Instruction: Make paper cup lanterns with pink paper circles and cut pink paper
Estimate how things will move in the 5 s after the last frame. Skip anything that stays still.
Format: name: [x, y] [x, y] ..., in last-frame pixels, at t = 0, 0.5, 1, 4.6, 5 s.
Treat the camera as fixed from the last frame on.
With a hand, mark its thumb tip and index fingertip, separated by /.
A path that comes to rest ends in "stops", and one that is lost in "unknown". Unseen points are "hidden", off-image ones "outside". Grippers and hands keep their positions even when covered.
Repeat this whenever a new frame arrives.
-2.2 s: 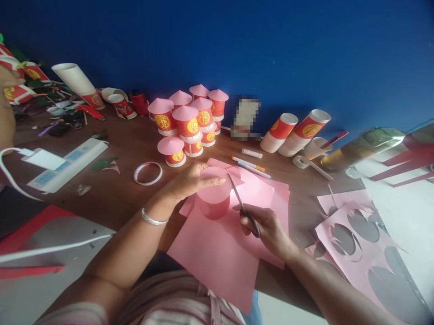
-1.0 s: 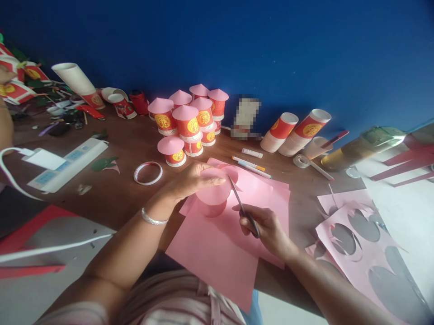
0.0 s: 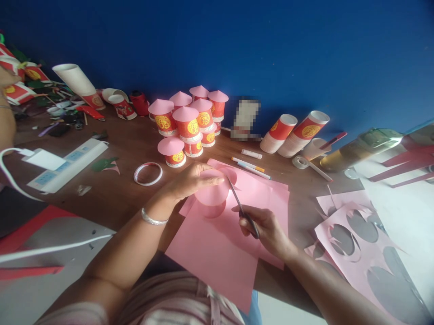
black-handled scissors: [242, 211] [245, 203] [244, 199] [232, 192] [232, 192]
pink paper circle: [212, 188] [214, 184] [218, 182] [238, 206] [237, 190]
left hand: [227, 180]/[228, 184] [225, 174]/[219, 182] [226, 175]/[222, 175] [245, 197]/[237, 197] [241, 179]/[240, 184]
right hand: [239, 217]/[230, 213] [240, 212]/[235, 206] [243, 207]/[238, 198] [234, 199]/[234, 195] [235, 196]/[234, 186]

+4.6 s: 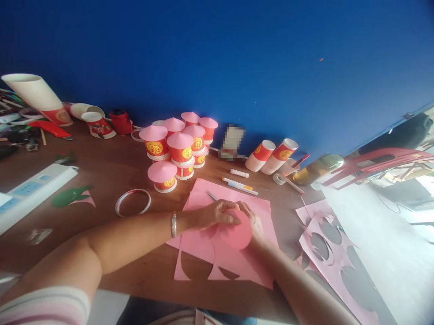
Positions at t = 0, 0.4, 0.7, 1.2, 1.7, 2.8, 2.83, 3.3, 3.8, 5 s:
black-handled scissors: [216, 199] [216, 199] [216, 199] [216, 199] [216, 199] [244, 202] [245, 203] [244, 204] [241, 207] [240, 207]
pink paper circle: [235, 229] [233, 213] [231, 201] [229, 201] [228, 199] [225, 203] [225, 203] [222, 201] stops
left hand: [247, 224]/[236, 222] [238, 204]/[236, 207] [235, 192]/[234, 195] [236, 193]/[231, 195] [233, 188]/[230, 196] [234, 197]/[234, 198] stops
right hand: [228, 221]/[227, 216] [229, 218]/[227, 207] [232, 216]/[229, 218] [243, 202]/[236, 206] [236, 212]/[233, 213] [243, 208]/[239, 199] [243, 207]/[240, 199] [244, 211]/[237, 203] [241, 213]/[236, 206] [240, 213]/[235, 207]

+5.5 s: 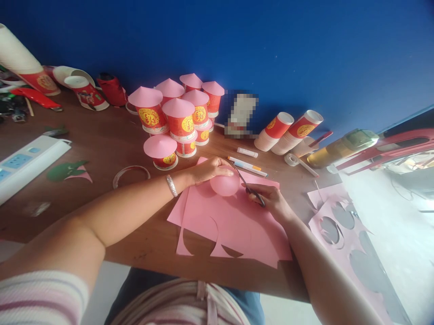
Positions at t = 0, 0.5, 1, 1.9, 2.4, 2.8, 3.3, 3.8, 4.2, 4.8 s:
black-handled scissors: [247, 187] [246, 187] [247, 186] [247, 187] [256, 180] [256, 180] [250, 173] [250, 171] [252, 173] [247, 178]
pink paper circle: [225, 181] [225, 181] [225, 181] [225, 181] [228, 171] [232, 173] [231, 171] [233, 168] [227, 156] [226, 153]
left hand: [236, 174]/[237, 179] [235, 174]/[236, 178] [235, 174]/[236, 179] [236, 173]/[236, 179] [235, 160]/[229, 171] [238, 165]/[225, 174] [237, 162]/[220, 173] [234, 167]/[238, 166] [230, 156]/[224, 161] [228, 152]/[216, 161]
right hand: [246, 195]/[241, 187] [246, 194]/[240, 186] [246, 194]/[240, 187] [246, 193]/[240, 188] [254, 184]/[248, 180] [246, 188]/[249, 182] [237, 176]/[246, 174] [238, 175]/[244, 173] [243, 175]/[246, 173] [240, 185]/[244, 180]

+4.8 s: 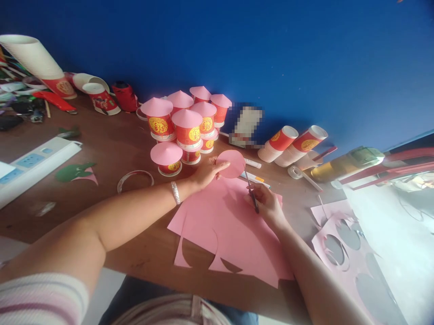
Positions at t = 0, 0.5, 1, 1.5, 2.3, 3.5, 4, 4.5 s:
black-handled scissors: [250, 190] [249, 193] [247, 192] [247, 192] [249, 193] [247, 203] stops
pink paper circle: [231, 163] [234, 169] [233, 168] [232, 168] [231, 160] [236, 168] [237, 180] [237, 191]
left hand: [232, 163]/[220, 170] [235, 167]/[230, 174] [234, 167]/[231, 171] [234, 168]/[229, 172] [231, 162]/[229, 162] [236, 171]/[239, 162] [241, 176]/[233, 178] [241, 190]/[233, 189]
right hand: [243, 196]/[246, 191] [244, 198]/[242, 192] [242, 199]/[239, 189] [245, 198]/[239, 188] [249, 198]/[246, 191] [256, 210]/[245, 199] [243, 190]/[247, 196] [245, 187]/[252, 194]

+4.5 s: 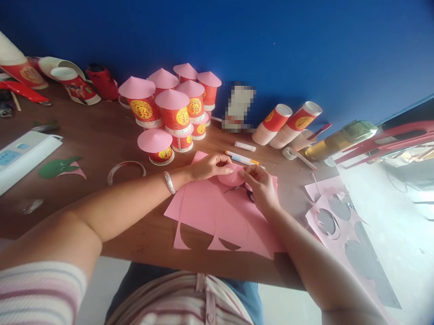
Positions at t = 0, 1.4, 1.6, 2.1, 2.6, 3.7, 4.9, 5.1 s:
pink paper circle: [231, 174] [227, 166] [228, 167] [230, 168] [234, 169] [235, 172] [237, 168] [238, 165]
left hand: [235, 172]/[227, 173] [233, 152]/[226, 162] [235, 153]/[228, 164] [235, 156]/[229, 165] [238, 162]/[236, 167] [238, 161]/[227, 169] [237, 160]/[228, 166] [235, 161]/[230, 164]
right hand: [239, 170]/[246, 177] [237, 172]/[236, 179] [235, 173]/[236, 181] [236, 171]/[236, 181] [238, 172]/[233, 175] [235, 175]/[233, 178] [245, 166]/[244, 180] [247, 165]/[246, 176]

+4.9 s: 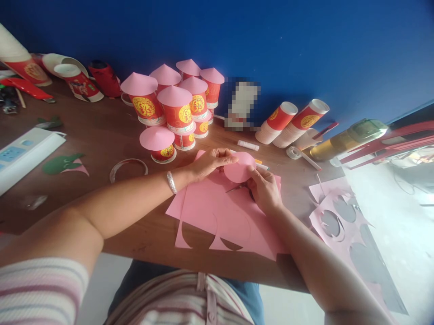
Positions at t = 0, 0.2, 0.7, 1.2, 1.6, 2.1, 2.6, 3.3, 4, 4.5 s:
left hand: [240, 159]/[231, 165] [238, 160]/[233, 163] [238, 161]/[231, 162] [239, 185]/[232, 189] [235, 175]/[232, 174] [222, 194]/[228, 179] [215, 194]/[217, 198] [222, 187]/[224, 191] [234, 178]/[235, 181] [220, 171]/[226, 164]
right hand: [249, 165]/[246, 179] [250, 164]/[248, 175] [244, 170]/[243, 174] [259, 172]/[255, 176] [258, 170]/[258, 175] [258, 169]/[258, 176] [258, 169]/[257, 174] [257, 170]/[257, 175] [253, 172]/[255, 172] [259, 169]/[257, 168]

